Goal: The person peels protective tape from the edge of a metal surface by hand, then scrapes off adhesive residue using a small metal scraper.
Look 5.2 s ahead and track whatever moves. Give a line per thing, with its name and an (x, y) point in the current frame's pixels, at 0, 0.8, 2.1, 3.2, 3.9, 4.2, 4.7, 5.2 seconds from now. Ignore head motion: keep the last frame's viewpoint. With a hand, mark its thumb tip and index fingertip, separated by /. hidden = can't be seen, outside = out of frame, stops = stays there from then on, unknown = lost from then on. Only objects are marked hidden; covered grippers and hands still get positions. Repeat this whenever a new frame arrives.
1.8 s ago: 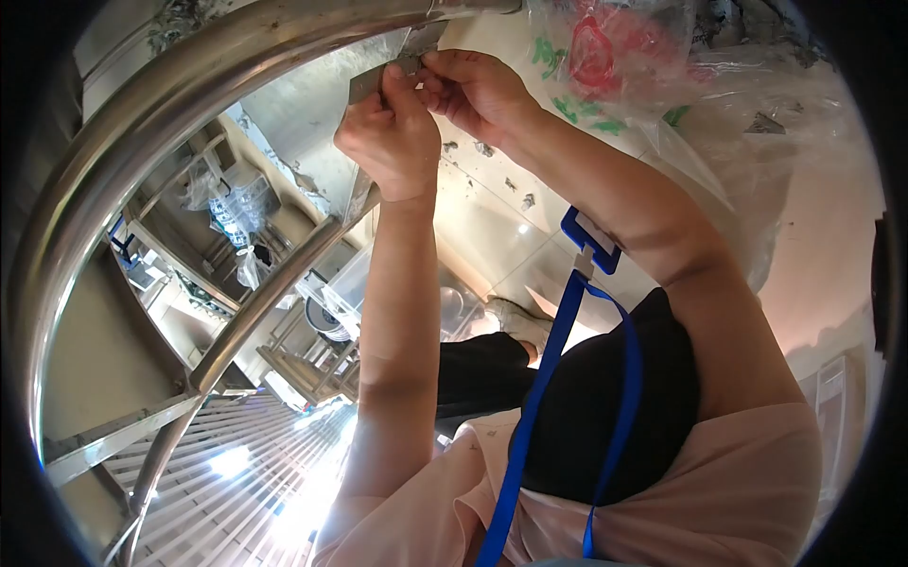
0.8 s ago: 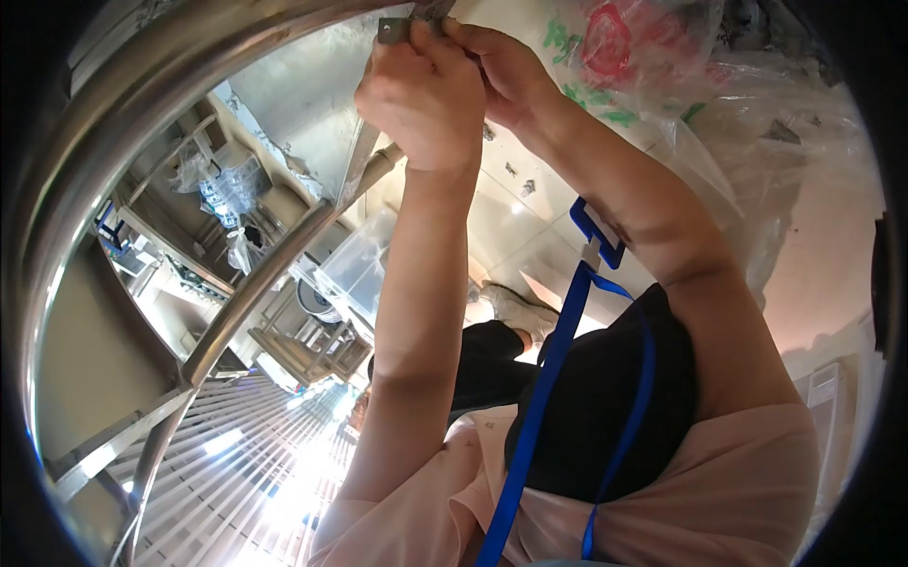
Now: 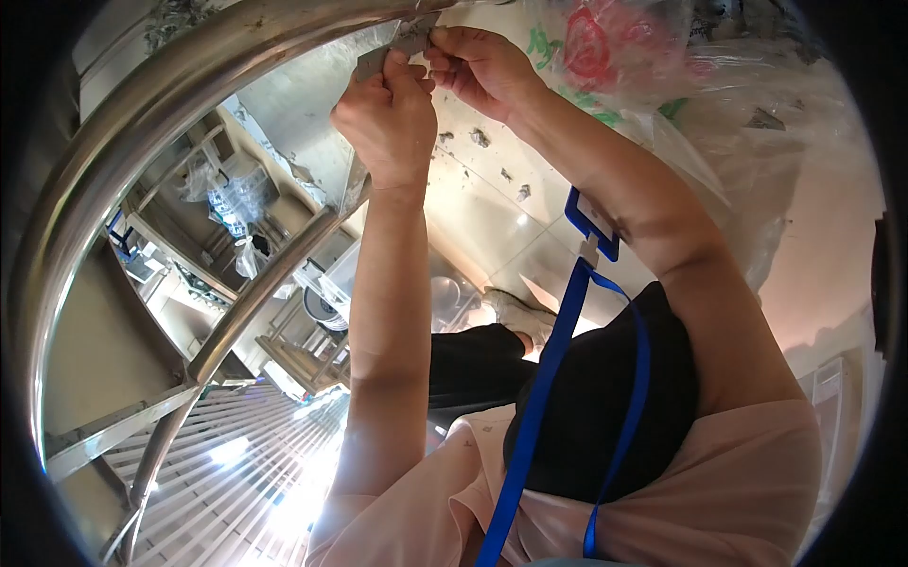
small flat metal scraper blade: (390, 55) (391, 61) (383, 48) (395, 40) (390, 43) (392, 40) (405, 27) (389, 134)
left hand: (396, 53)/(419, 72) (403, 51)/(420, 66) (396, 47)/(401, 55) (415, 31)/(426, 51) (391, 44)/(394, 60) (393, 45)/(395, 58) (404, 32)/(410, 49) (380, 151)/(381, 157)
right hand: (440, 35)/(433, 40) (449, 28)/(443, 29) (435, 37)/(429, 42) (454, 14)/(443, 32) (445, 22)/(438, 30) (446, 22)/(440, 30) (453, 19)/(454, 26) (446, 23)/(443, 18)

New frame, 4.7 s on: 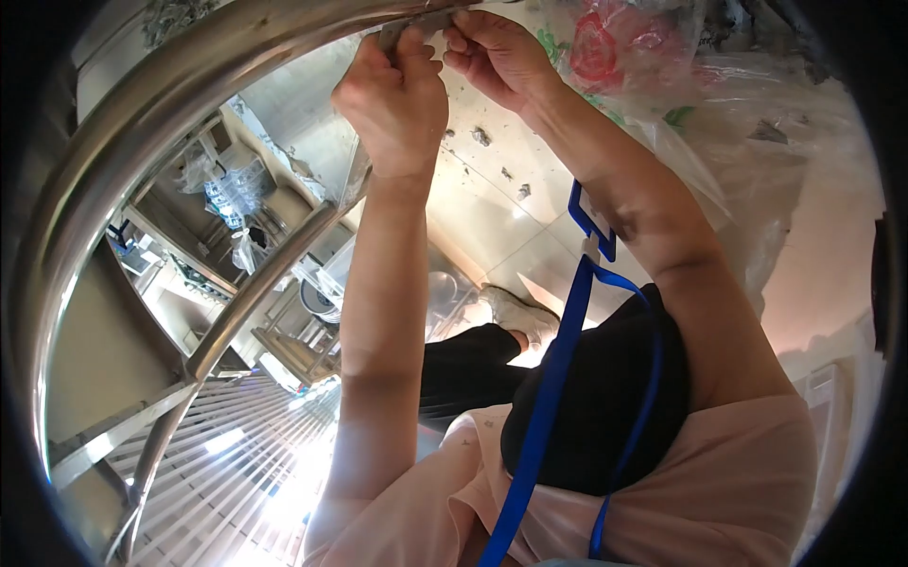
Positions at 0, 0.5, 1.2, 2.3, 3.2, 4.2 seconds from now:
small flat metal scraper blade: (413, 27) (393, 134) (363, 185) (394, 66) (401, 37) (394, 41)
left hand: (411, 33)/(417, 50) (383, 151)/(384, 158) (357, 200)/(365, 198) (387, 76)/(393, 81) (405, 35)/(396, 58) (409, 40)/(402, 52)
right hand: (460, 19)/(461, 26) (454, 24)/(451, 18) (417, 124)/(412, 116) (463, 39)/(449, 58) (450, 20)/(447, 29) (457, 17)/(443, 29)

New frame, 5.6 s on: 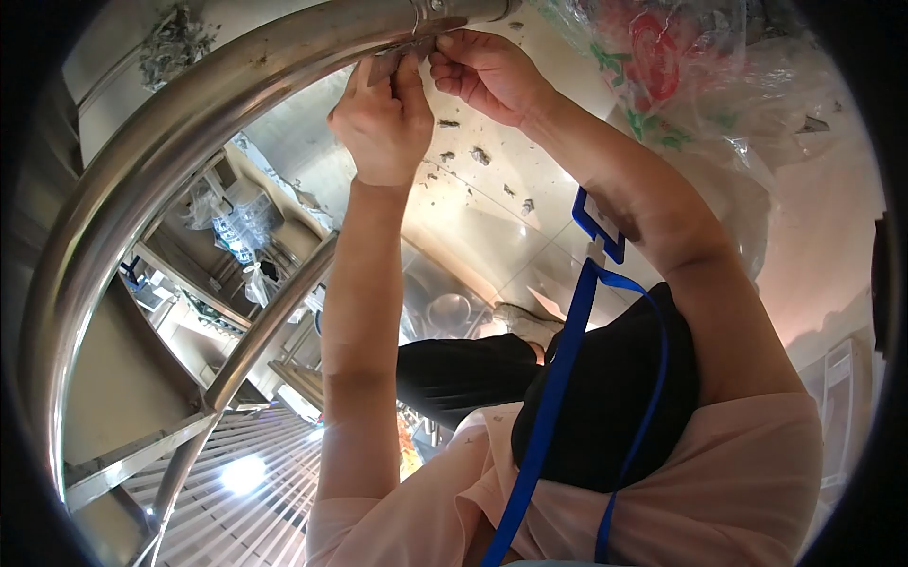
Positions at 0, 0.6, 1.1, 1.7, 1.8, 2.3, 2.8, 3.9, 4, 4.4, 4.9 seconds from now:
small flat metal scraper blade: (399, 57) (389, 114) (368, 134) (347, 132) (349, 129) (348, 127) (376, 112) (379, 83) (380, 84) (385, 68) (380, 67)
left hand: (410, 55)/(407, 57) (370, 108)/(370, 130) (361, 137)/(369, 141) (329, 137)/(338, 135) (328, 136)/(338, 132) (339, 132)/(348, 137) (375, 117)/(382, 118) (397, 77)/(404, 100) (399, 75)/(408, 100) (406, 62)/(407, 86) (399, 69)/(395, 85)
right hand: (448, 39)/(435, 46) (429, 50)/(438, 38) (413, 78)/(418, 70) (506, 63)/(505, 46) (484, 126)/(475, 113) (425, 135)/(425, 115) (423, 86)/(417, 91) (426, 59)/(422, 73) (427, 57)/(423, 72) (435, 44)/(431, 54) (434, 42)/(429, 56)

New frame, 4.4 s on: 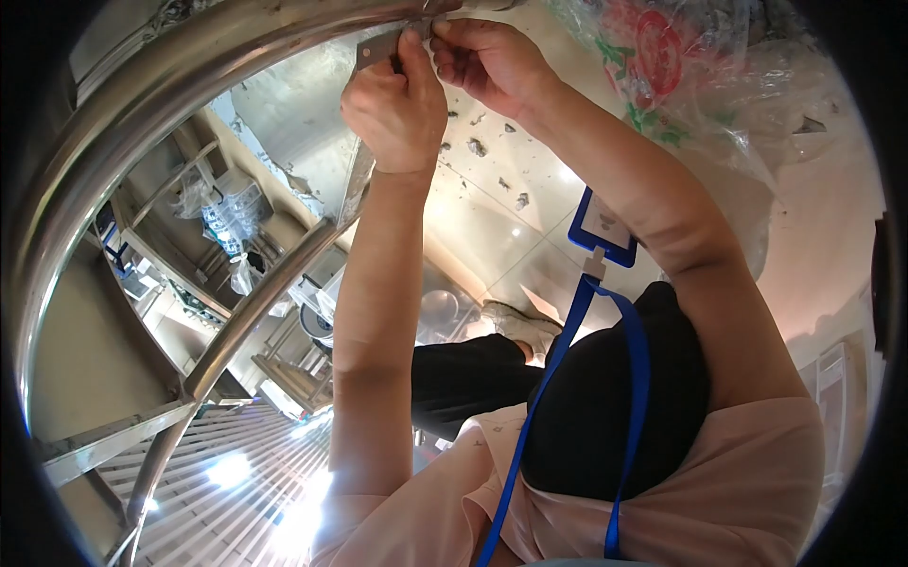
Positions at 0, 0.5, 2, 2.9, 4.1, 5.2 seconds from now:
small flat metal scraper blade: (392, 43) (387, 43) (391, 287) (367, 296) (350, 166) (374, 52)
left hand: (414, 37)/(412, 63) (406, 45)/(400, 62) (392, 291)/(388, 295) (369, 301)/(365, 303) (355, 181)/(365, 158) (385, 45)/(396, 61)
right hand: (443, 24)/(438, 34) (442, 23)/(436, 37) (415, 16)/(425, 17) (325, 152)/(331, 106) (418, 145)/(433, 132) (430, 23)/(423, 34)

